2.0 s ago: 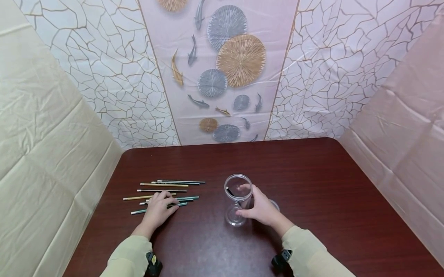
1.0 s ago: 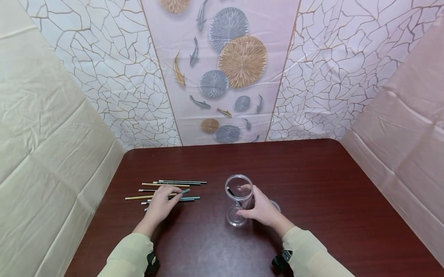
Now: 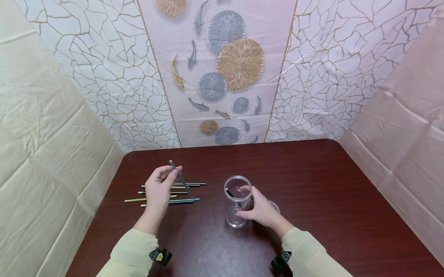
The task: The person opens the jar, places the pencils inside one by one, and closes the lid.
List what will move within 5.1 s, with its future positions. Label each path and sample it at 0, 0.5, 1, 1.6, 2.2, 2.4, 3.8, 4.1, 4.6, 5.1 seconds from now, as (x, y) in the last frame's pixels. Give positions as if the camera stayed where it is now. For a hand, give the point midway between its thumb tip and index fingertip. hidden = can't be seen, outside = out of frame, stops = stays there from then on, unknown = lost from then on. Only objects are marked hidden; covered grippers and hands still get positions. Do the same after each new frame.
teal pencil: (183, 181) (184, 171) (187, 167) (203, 174) (214, 181) (218, 182) (228, 192) (232, 194) (241, 206) (241, 206)
left hand: (181, 168) (173, 157) (172, 156) (190, 164) (206, 173) (208, 174) (224, 187) (228, 187) (230, 186) (228, 183)

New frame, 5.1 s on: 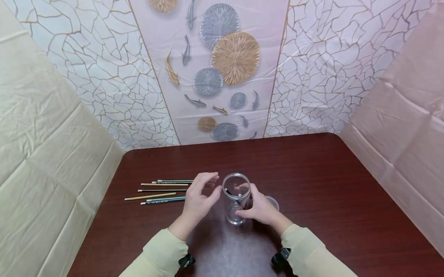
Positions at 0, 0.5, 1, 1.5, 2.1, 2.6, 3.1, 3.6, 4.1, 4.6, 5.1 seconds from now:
black pencil: (167, 202) (167, 202) (167, 202) (167, 202) (167, 202) (167, 202) (162, 202) (164, 206) (165, 201) (174, 193) (184, 190)
left hand: (224, 180) (216, 181) (197, 185) (193, 191) (190, 196) (187, 199) (187, 202) (188, 203) (186, 194) (189, 183) (194, 173)

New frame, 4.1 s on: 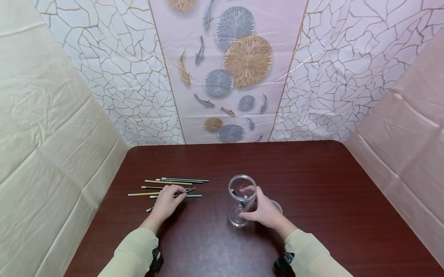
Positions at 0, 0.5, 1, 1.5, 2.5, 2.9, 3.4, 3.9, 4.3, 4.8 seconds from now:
black pencil: (172, 199) (182, 192) (193, 189) (202, 176) (223, 180) (228, 184) (236, 191) (239, 195) (239, 198) (237, 200)
left hand: (192, 193) (196, 182) (202, 173) (201, 167) (220, 176) (228, 181) (238, 186) (242, 191) stops

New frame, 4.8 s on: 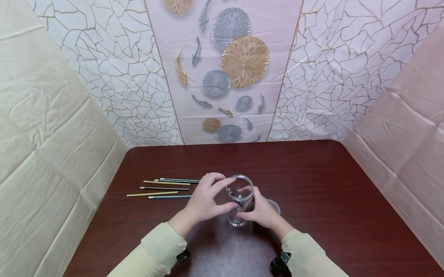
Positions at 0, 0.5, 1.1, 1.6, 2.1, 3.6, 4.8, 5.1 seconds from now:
left hand: (240, 191) (234, 188) (213, 185) (195, 190) (188, 195) (187, 200) (190, 199) (190, 192)

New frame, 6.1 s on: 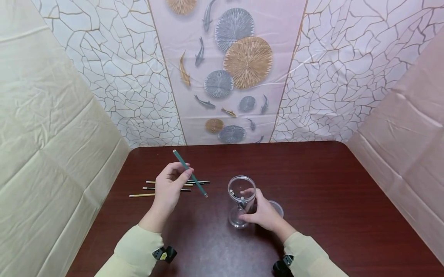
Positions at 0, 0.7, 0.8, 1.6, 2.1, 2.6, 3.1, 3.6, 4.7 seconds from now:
teal pencil: (190, 173) (193, 170) (197, 171) (217, 181) (223, 184) (227, 184) (228, 186) (232, 189) (236, 193)
left hand: (194, 168) (193, 164) (196, 166) (217, 174) (224, 176) (224, 171) (221, 172) (228, 177) (233, 181)

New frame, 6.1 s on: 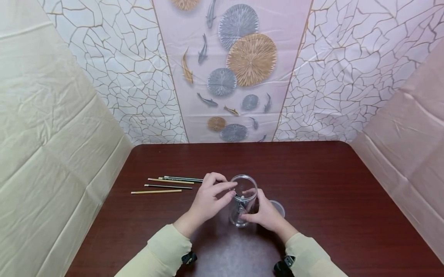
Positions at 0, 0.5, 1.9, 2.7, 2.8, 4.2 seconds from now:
left hand: (239, 187) (238, 191) (228, 185) (212, 185) (207, 184) (182, 190)

